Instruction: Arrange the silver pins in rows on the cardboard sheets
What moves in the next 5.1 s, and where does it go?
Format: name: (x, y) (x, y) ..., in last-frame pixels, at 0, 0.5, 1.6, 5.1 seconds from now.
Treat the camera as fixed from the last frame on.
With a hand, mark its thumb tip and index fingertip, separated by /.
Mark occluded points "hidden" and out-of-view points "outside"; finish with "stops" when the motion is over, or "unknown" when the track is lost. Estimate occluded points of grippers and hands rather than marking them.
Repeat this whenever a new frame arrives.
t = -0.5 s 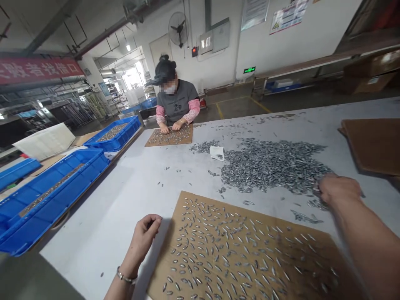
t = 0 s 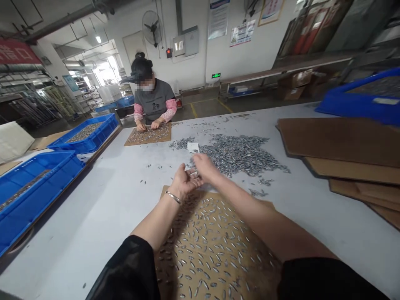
handful of silver pins: (193, 174) hidden outside outside
left hand: (186, 164)/(195, 165) (187, 208)/(186, 206) (201, 299)/outside (193, 288)/outside
right hand: (193, 154)/(189, 159) (183, 221)/(177, 221) unknown

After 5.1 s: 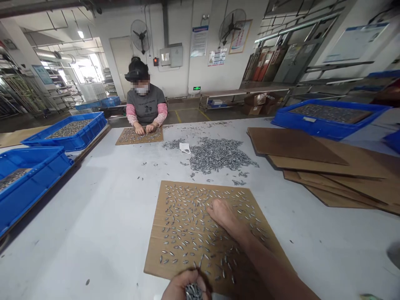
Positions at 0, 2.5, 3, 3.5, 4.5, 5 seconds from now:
handful of silver pins: (193, 292) (200, 291) (194, 289) (199, 289) (192, 294) (185, 292)
left hand: (196, 267)/(199, 288) (200, 262)/(212, 275) (196, 262)/(208, 275) (197, 257)/(208, 273) (198, 269)/(197, 277) (191, 269)/(189, 273)
right hand: (212, 207)/(212, 214) (210, 217)/(209, 225) (207, 213)/(208, 217) (204, 261)/(207, 270) (204, 259)/(202, 268) (196, 225)/(197, 234)

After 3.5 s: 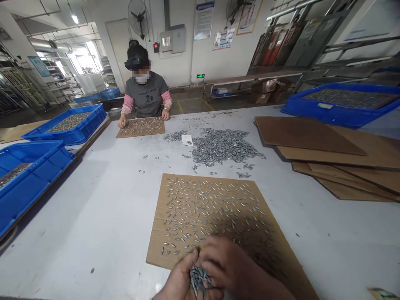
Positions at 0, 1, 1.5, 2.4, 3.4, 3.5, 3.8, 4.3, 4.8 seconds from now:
handful of silver pins: (200, 279) (193, 284) (186, 282) (192, 284) (194, 280) (197, 281) (201, 288) (197, 286) (195, 285)
left hand: (198, 249)/(209, 264) (199, 261)/(198, 268) (192, 261)/(190, 264) (198, 257)/(202, 271) (196, 251)/(207, 265) (195, 247)/(209, 266) (201, 254)/(213, 270) (202, 263)/(201, 274) (201, 262)/(203, 273)
right hand: (206, 252)/(208, 261) (205, 252)/(204, 260) (197, 218)/(199, 226) (201, 216)/(203, 225) (200, 223)/(202, 233) (201, 255)/(204, 265) (209, 276)/(207, 284) (208, 266)/(212, 279) (206, 224)/(208, 232)

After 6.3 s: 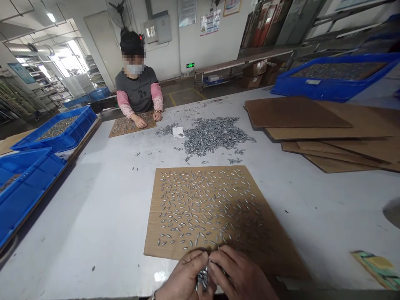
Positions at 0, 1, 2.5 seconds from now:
handful of silver pins: (202, 278) (200, 274) (216, 273)
left hand: (206, 252)/(207, 264) (208, 251)/(206, 260) (218, 260)/(211, 268)
right hand: (216, 266)/(212, 275) (229, 217)/(228, 225) (224, 269)/(221, 273)

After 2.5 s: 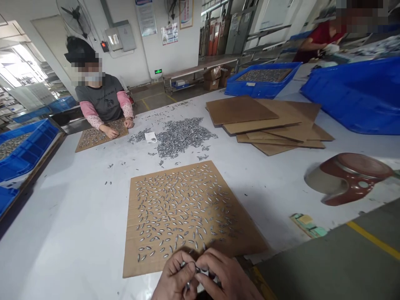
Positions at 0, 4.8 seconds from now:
right hand: (202, 269)/(200, 274) (206, 186)/(203, 189)

